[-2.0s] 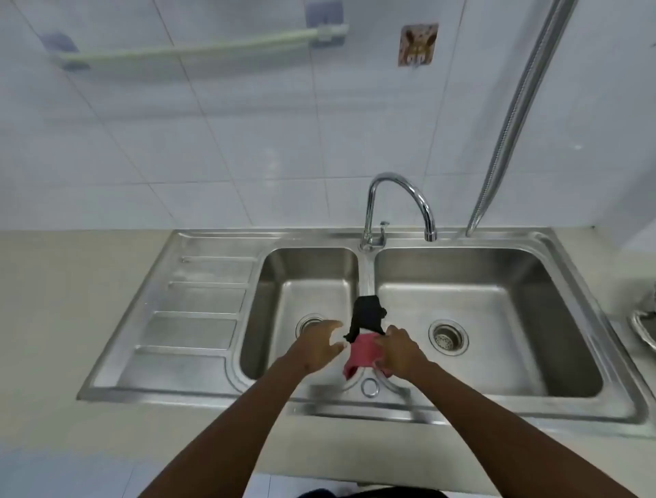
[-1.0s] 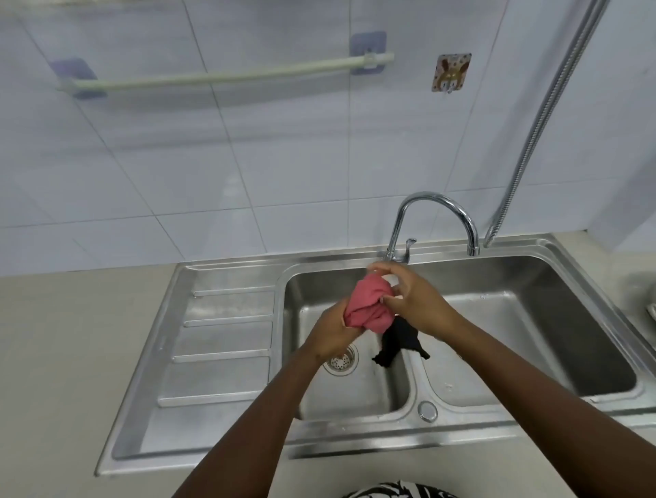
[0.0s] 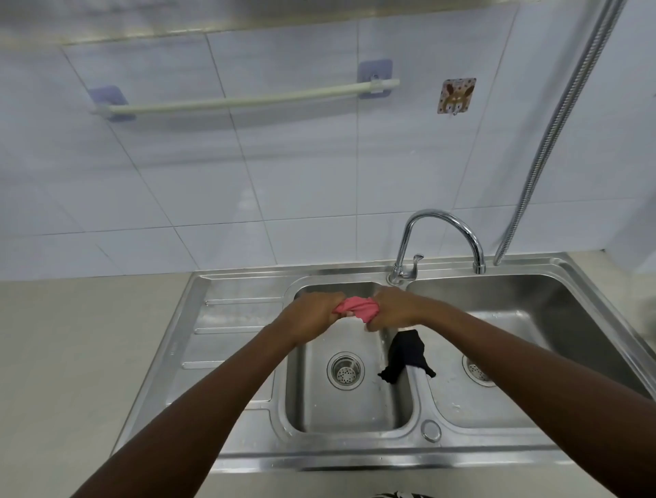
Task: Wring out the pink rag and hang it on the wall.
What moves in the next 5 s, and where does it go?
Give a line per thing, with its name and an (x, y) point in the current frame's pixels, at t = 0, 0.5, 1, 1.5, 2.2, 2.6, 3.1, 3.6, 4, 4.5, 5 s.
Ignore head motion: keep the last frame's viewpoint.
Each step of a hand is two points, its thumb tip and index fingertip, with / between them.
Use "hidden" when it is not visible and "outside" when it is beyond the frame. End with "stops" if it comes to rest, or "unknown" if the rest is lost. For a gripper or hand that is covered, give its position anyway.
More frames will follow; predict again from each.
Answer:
pink rag: (358, 307) (352, 300) (352, 292) (351, 292) (347, 297) (344, 309) (372, 308) (347, 324) (340, 305) (330, 320) (263, 185)
left hand: (348, 310)/(338, 311) (351, 298)/(353, 306) (344, 292)/(336, 299) (346, 297)/(339, 303) (340, 299)/(332, 294) (326, 291)/(336, 303) (351, 310)/(329, 302) (288, 285)/(298, 290) (269, 289)/(284, 284) (254, 289)/(251, 306) (168, 135)/(176, 129)
right hand: (368, 329)/(381, 322) (364, 313)/(371, 296) (367, 307)/(367, 289) (356, 300)/(367, 297) (342, 313)/(357, 312) (359, 287)/(365, 307) (364, 270)/(372, 273) (407, 290)/(410, 301) (407, 283)/(394, 283) (398, 279)/(393, 289) (323, 112)/(313, 116)

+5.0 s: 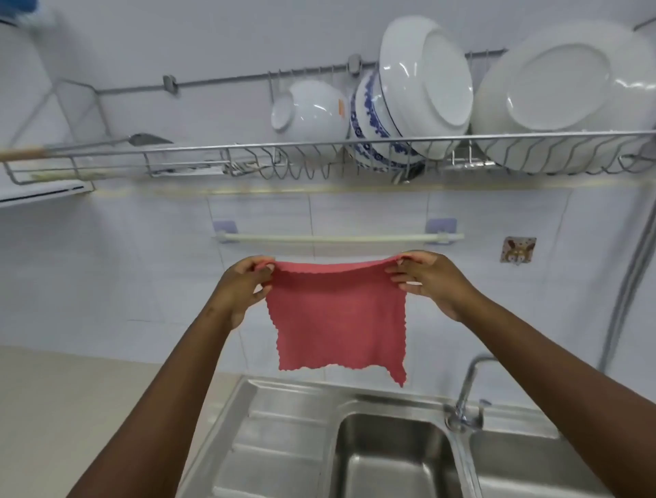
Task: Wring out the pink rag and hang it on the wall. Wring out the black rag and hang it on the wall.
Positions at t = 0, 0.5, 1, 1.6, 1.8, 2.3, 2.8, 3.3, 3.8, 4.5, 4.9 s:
pink rag: (339, 316) (332, 264) (326, 268) (286, 269) (287, 264) (289, 263) (290, 266) (278, 256) stops
left hand: (271, 269)/(277, 263) (279, 235)/(283, 237) (257, 241)/(272, 237) (212, 243)/(234, 234) (213, 244)/(234, 230) (204, 249)/(231, 229) (218, 260)/(229, 231) (327, 326)/(332, 308) (428, 433)/(431, 414) outside outside
right hand: (400, 262)/(389, 263) (363, 231)/(361, 239) (367, 231)/(368, 231) (341, 241)/(328, 240) (339, 240)/(323, 233) (339, 241)/(330, 239) (344, 246)/(332, 237) (409, 320)/(405, 300) (497, 451)/(484, 427) outside outside/(490, 497)

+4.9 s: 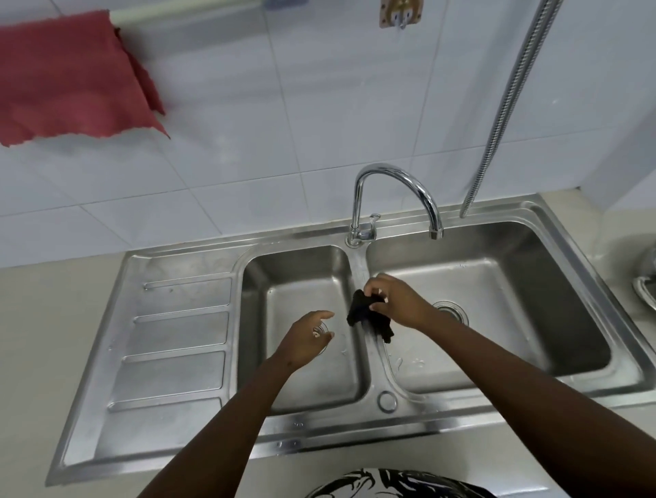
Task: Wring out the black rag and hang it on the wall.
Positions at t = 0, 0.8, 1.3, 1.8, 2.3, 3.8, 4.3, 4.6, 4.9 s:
black rag: (369, 311) (335, 307) (319, 299) (309, 284) (301, 270) (295, 256) (301, 257) (289, 259) (293, 267)
left hand: (329, 334)/(332, 315) (323, 322)/(329, 323) (316, 310)/(302, 313) (299, 287)/(304, 280) (293, 274)/(283, 279) (272, 254)/(283, 246) (278, 251)/(281, 249) (255, 249)/(274, 243) (267, 266)/(267, 268)
right hand: (375, 309)/(371, 299) (350, 334)/(341, 291) (342, 308)/(343, 286) (328, 299)/(333, 291) (312, 282)/(325, 266) (291, 285)/(307, 280) (296, 280)/(303, 274) (315, 249)/(301, 245) (323, 261)/(315, 253)

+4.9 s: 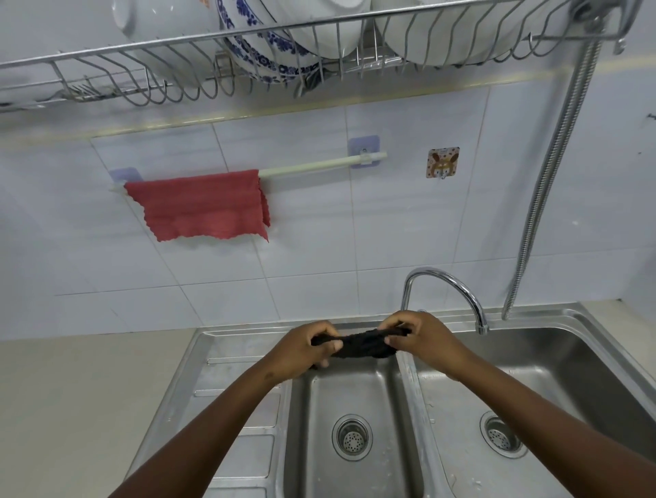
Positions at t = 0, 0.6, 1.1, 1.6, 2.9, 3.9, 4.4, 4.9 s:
black rag: (363, 344) (386, 359) (356, 372) (359, 357) (291, 178) (298, 198) stops
left hand: (342, 342)/(342, 343) (322, 316)/(327, 317) (306, 330)/(304, 329) (298, 330)/(303, 332) (202, 137)/(201, 123) (247, 157)/(240, 169) (236, 169)/(235, 177) (224, 184)/(231, 175)
right hand: (387, 341)/(381, 334) (407, 347)/(406, 333) (422, 323)/(432, 326) (428, 320)/(424, 324) (359, 116)/(347, 105) (354, 153)/(351, 157) (338, 166)/(339, 156) (346, 157)/(357, 163)

